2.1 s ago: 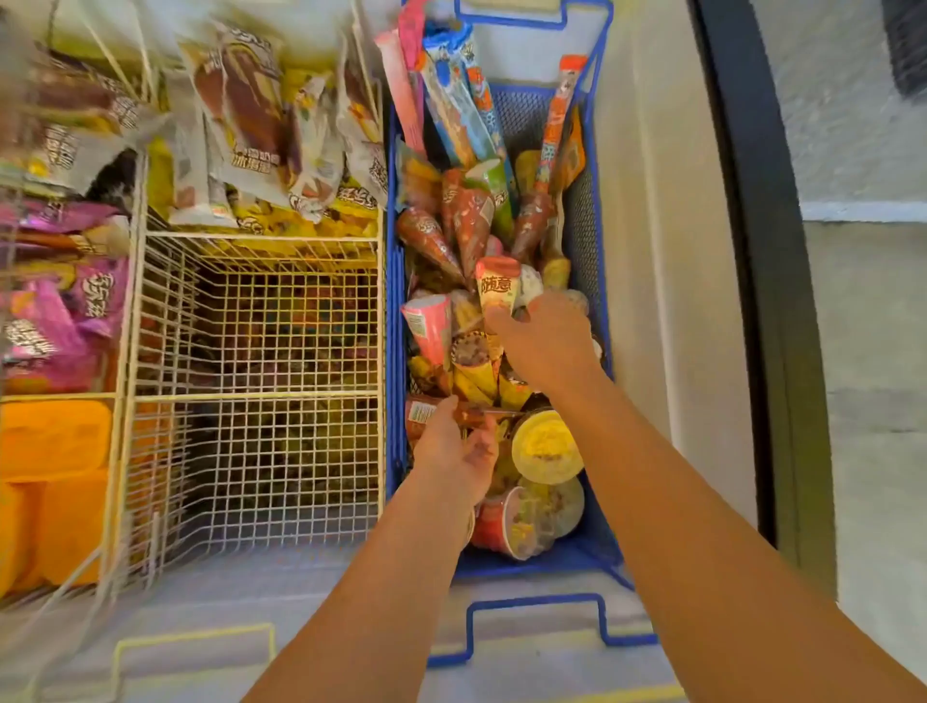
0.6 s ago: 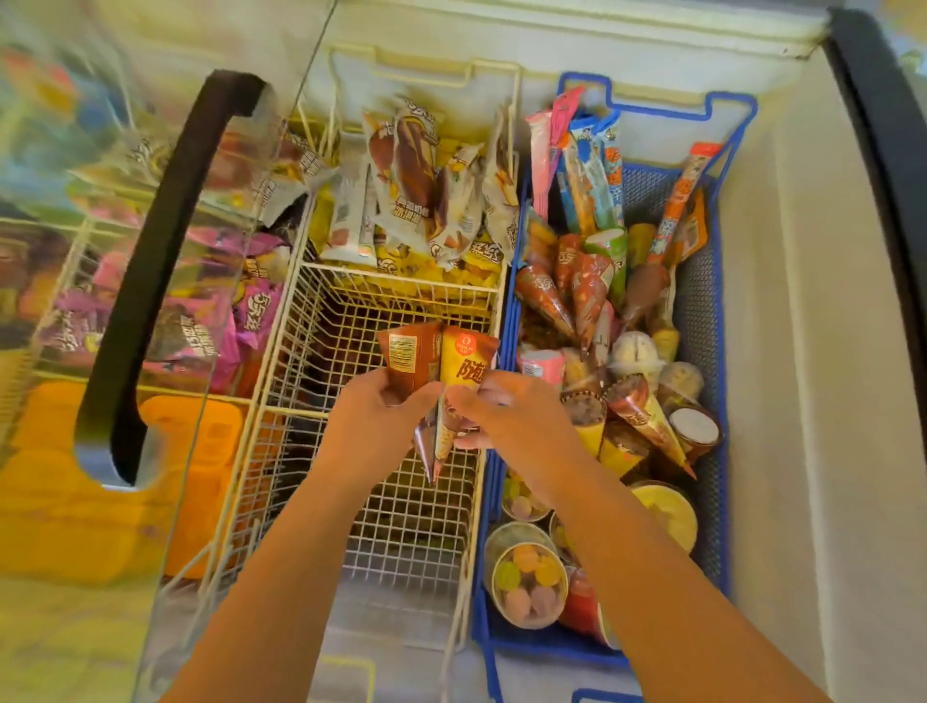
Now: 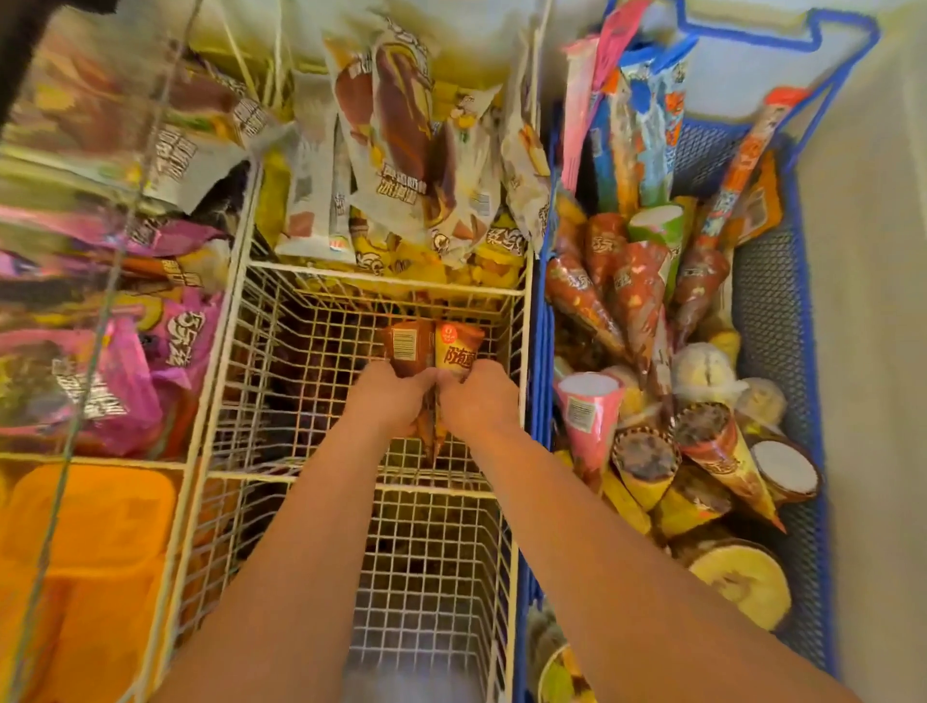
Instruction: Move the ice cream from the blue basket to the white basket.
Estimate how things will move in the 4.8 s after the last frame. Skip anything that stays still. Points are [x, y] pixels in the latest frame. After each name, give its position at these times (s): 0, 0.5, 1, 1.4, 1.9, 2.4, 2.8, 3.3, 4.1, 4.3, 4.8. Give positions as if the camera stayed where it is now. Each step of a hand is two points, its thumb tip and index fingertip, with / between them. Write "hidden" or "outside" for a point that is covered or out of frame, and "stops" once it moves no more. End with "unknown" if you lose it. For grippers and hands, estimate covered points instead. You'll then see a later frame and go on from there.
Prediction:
brown wrapped ice cream cone: [410, 355] [423, 354] [432, 348] stops
yellow ice cream cone with red rim: [456, 357] [462, 356] [472, 349] [477, 358] stops
pink ice cream cone: [588, 420] [588, 420] [588, 420] [588, 420] [597, 411] [604, 407] [617, 396] [381, 339] [355, 347] [355, 341] [358, 352]
yellow ice cream cone with red rim: [723, 454] [723, 454] [723, 454] [723, 454] [704, 438] [712, 421] [691, 406] [431, 347] [392, 339] [391, 342] [387, 354]
left hand: [437, 369]/[432, 376] [451, 376]/[442, 380] [445, 375]/[440, 385] [449, 368]/[469, 358] [626, 437]/[564, 395] [632, 433]/[574, 390] [653, 438]/[608, 368] [395, 345]/[391, 321] [378, 363]/[360, 348] [375, 366]/[353, 339] [390, 344]/[379, 325]
right hand: [445, 367]/[458, 377] [446, 384]/[456, 379] [447, 391]/[461, 363] [492, 404]/[465, 377] [714, 478]/[731, 404] [706, 450]/[723, 413] [692, 431]/[718, 389] [425, 347]/[431, 333] [383, 350]/[419, 332] [388, 358]/[406, 350] [450, 354]/[442, 368]

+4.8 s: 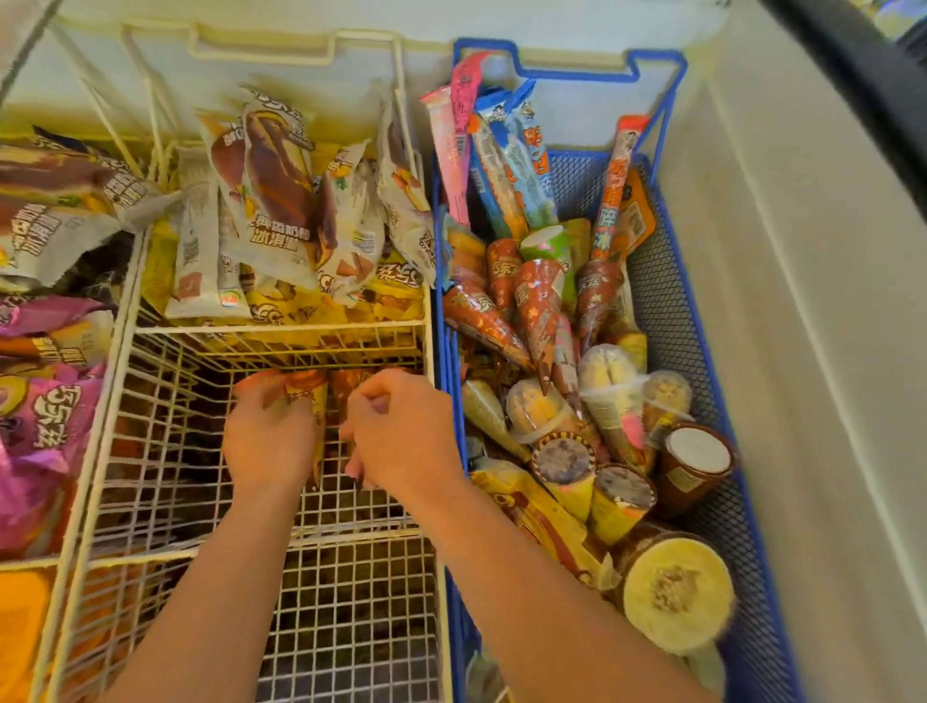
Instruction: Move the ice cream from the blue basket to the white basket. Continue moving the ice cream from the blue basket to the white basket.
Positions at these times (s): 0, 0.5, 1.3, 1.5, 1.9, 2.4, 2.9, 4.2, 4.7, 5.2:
brown wrapped ice cream cone: [482, 320] [482, 320] [476, 307] [483, 292] [430, 317] [247, 392] [333, 421] [313, 464] stops
brown wrapped ice cream cone: [540, 306] [540, 306] [542, 285] [541, 281] [490, 296] [319, 391] [382, 402] hidden [403, 399] [403, 399]
pink ice cream cone: hidden hidden hidden hidden hidden [550, 344] [550, 344] [550, 344] [551, 327] [552, 308]
left hand: [298, 392]/[288, 375] [532, 408]/[537, 395] [509, 329]/[516, 335] [515, 319]/[499, 334] [458, 355]/[470, 356] [286, 427]/[275, 409] [360, 464]/[351, 447] [493, 323]/[506, 318] [524, 315]/[494, 313] [509, 302]/[498, 306]
right hand: [351, 390]/[344, 406] [652, 389]/[683, 420] [514, 306]/[548, 314] [528, 306]/[555, 324] [483, 318]/[480, 291] [294, 421]/[309, 394] [372, 426]/[400, 398] [579, 339]/[570, 328] [532, 333]/[544, 325] [530, 318]/[573, 323]

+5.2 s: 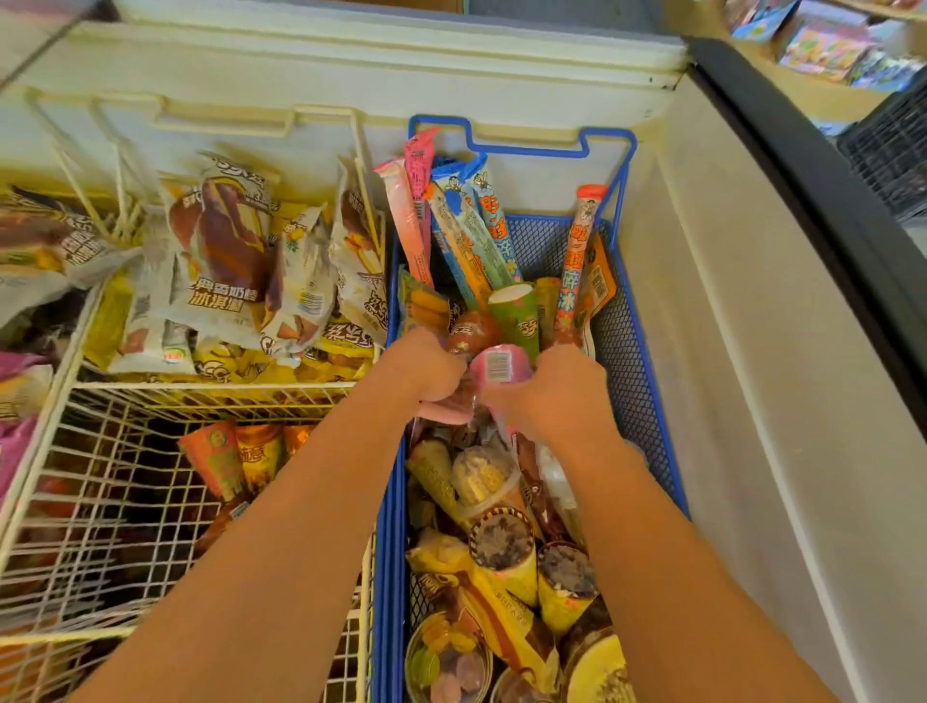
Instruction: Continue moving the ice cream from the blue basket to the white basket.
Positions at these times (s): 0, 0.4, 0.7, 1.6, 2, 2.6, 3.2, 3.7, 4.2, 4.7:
brown wrapped ice cream cone: [469, 336] [399, 388] [229, 483] [270, 478] [248, 477] [259, 506] stops
pink ice cream cone: [500, 374] [445, 393] [279, 482] [297, 463] [289, 474] [297, 486] stops
green ice cream cone: [516, 315] [516, 315] [516, 315] [516, 315] [516, 315] [516, 315] [516, 315] [489, 331] [587, 289] [564, 322]
left hand: [461, 364]/[453, 367] [390, 454]/[418, 462] [255, 556]/[276, 526] [285, 554]/[267, 557] [286, 534]/[281, 551] [433, 425]/[447, 419] [486, 385]/[480, 382] [501, 405]/[509, 408] [495, 390]/[501, 400] [523, 388]/[503, 383]
right hand: [476, 383]/[521, 389] [443, 395]/[441, 401] [269, 495]/[275, 457] [282, 478]/[319, 438] [288, 512]/[297, 481] [505, 388]/[503, 378] [510, 359]/[513, 329] [489, 362]/[507, 347] [572, 319]/[575, 311] [557, 345]/[543, 347]

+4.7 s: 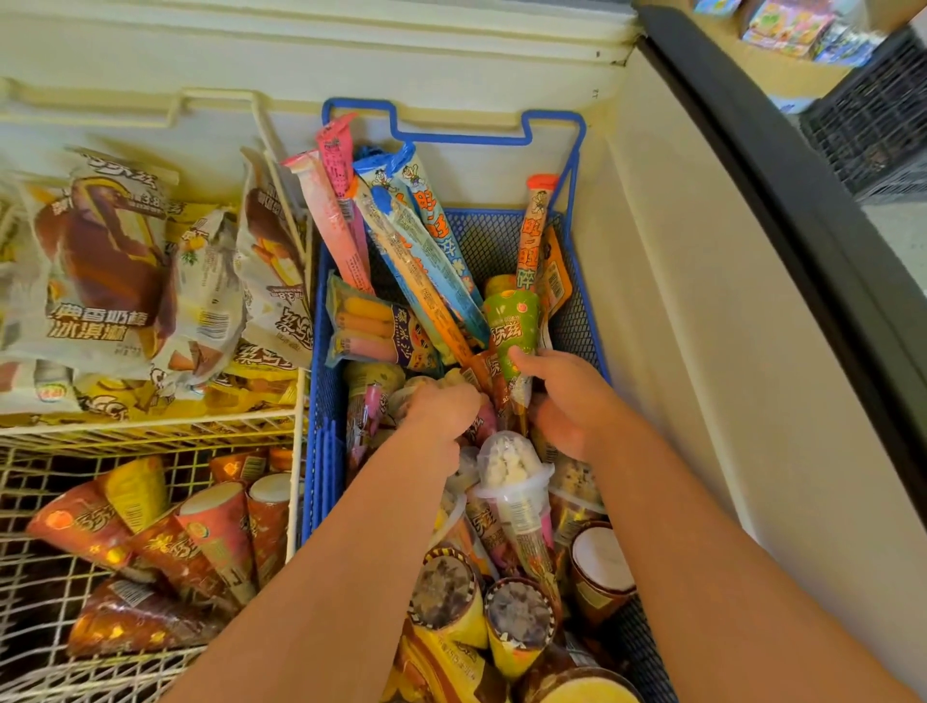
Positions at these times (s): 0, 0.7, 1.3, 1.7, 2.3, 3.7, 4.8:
green ice cream cone: [513, 330] [464, 340] [462, 328] [408, 243] [100, 574] [134, 508] hidden
pink ice cream cone: [479, 417] hidden hidden [409, 301] outside [61, 574] [58, 591]
brown wrapped ice cream cone: [513, 358] [518, 340] [513, 311] [496, 203] hidden [101, 517] [131, 481]
brown wrapped ice cream cone: hidden hidden hidden hidden [23, 438] [65, 495] [72, 497]
left hand: [476, 401]/[457, 394] [514, 403]/[454, 359] [519, 396]/[498, 347] [482, 326]/[443, 250] [45, 684]/[35, 535] [76, 571]/[34, 531] [124, 516]/[105, 499]
right hand: [509, 354]/[495, 355] [475, 359]/[472, 365] [475, 352]/[467, 346] [424, 298]/[434, 235] [138, 644]/[85, 593] [110, 583]/[121, 544] [180, 509]/[167, 519]

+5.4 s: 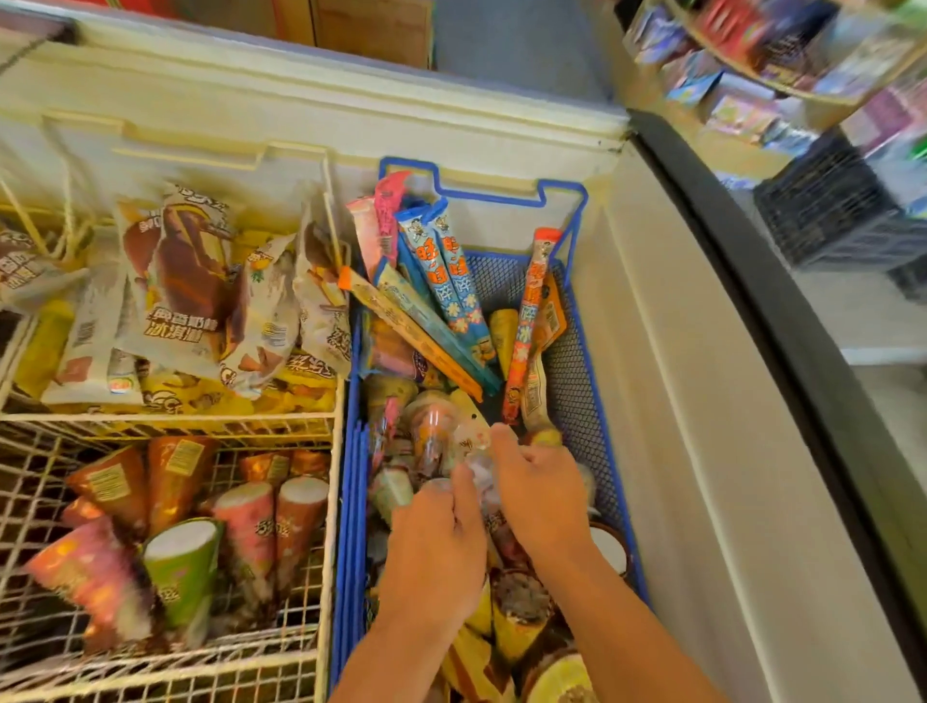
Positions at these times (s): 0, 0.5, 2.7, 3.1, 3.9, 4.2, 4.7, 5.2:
yellow ice cream cone with red rim: [543, 438] [543, 438] [428, 391] [414, 385] [299, 428] [142, 511] [204, 491] [270, 516]
yellow wrapped ice cream cone: [504, 338] [504, 338] [503, 318] [500, 306] [373, 411] [226, 494] [247, 504] [270, 559]
left hand: [470, 459]/[465, 541] [400, 437]/[423, 463] [453, 409]/[439, 390] [438, 396]/[420, 387] [313, 433]/[331, 467] [165, 526]/[181, 526] [229, 555]/[214, 496] [236, 581]/[240, 560]
right hand: [493, 420]/[521, 489] [596, 410]/[593, 461] [486, 328]/[513, 325] [479, 347]/[480, 346] [355, 435]/[346, 472] [205, 534]/[197, 548] [237, 549]/[232, 526] [248, 594]/[265, 566]

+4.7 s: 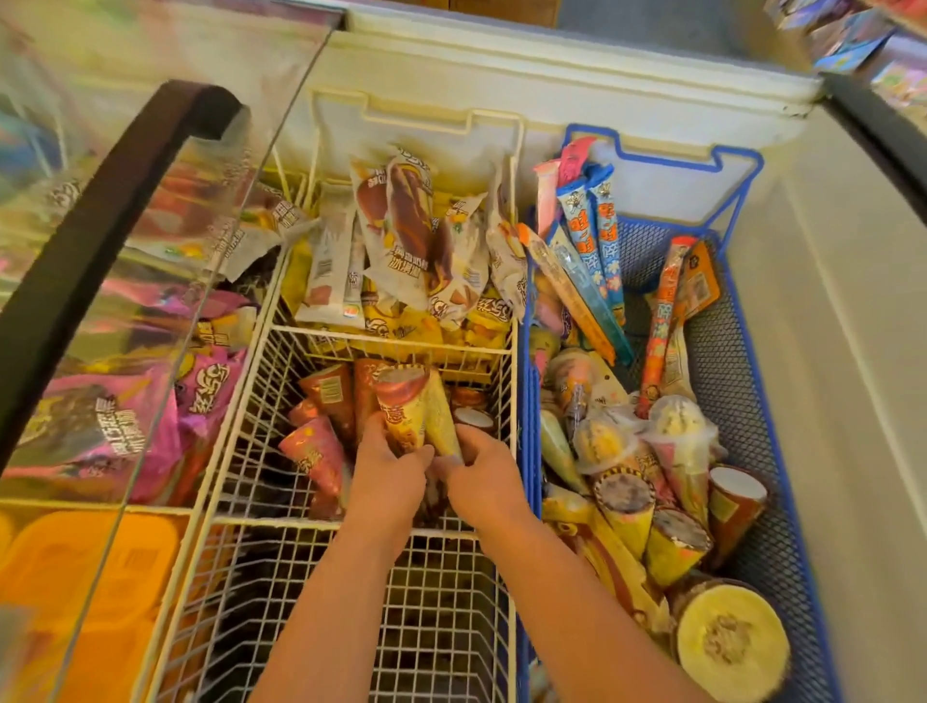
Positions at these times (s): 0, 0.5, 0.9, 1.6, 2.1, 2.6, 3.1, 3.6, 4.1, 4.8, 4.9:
yellow ice cream cone with red rim: [403, 404] [454, 431] [452, 454] [452, 454] [452, 454] hidden hidden hidden hidden hidden hidden
yellow wrapped ice cream cone: [440, 417] [455, 464] [468, 502] [468, 502] [468, 502] [468, 502] [468, 502] [468, 502] hidden hidden hidden
yellow cone with chocolate top: [626, 507] [626, 507] [626, 507] [624, 498] [625, 487] [623, 464] [372, 421] [400, 393] [394, 390] [401, 454] [402, 456]
yellow cone with chocolate top: [674, 545] [674, 545] [674, 545] [655, 525] [689, 517] [662, 465] [428, 427] [438, 388] [432, 391] [429, 414] [440, 412]
left hand: [430, 454]/[416, 407] [436, 475]/[436, 461] [474, 479]/[459, 470] [659, 524]/[623, 460] [664, 496]/[605, 436] [647, 427]/[615, 406] [412, 428]/[387, 388] [430, 402]/[412, 393] [417, 412]/[397, 408] [431, 500]/[418, 436] [435, 502]/[412, 425]
right hand: [436, 451]/[428, 433] [448, 485]/[455, 469] [547, 496]/[537, 467] [657, 545]/[690, 494] [691, 528]/[722, 482] [692, 445]/[671, 418] [426, 408]/[441, 376] [434, 383]/[436, 380] [422, 421]/[424, 409] [420, 480]/[438, 418] [422, 484]/[440, 409]

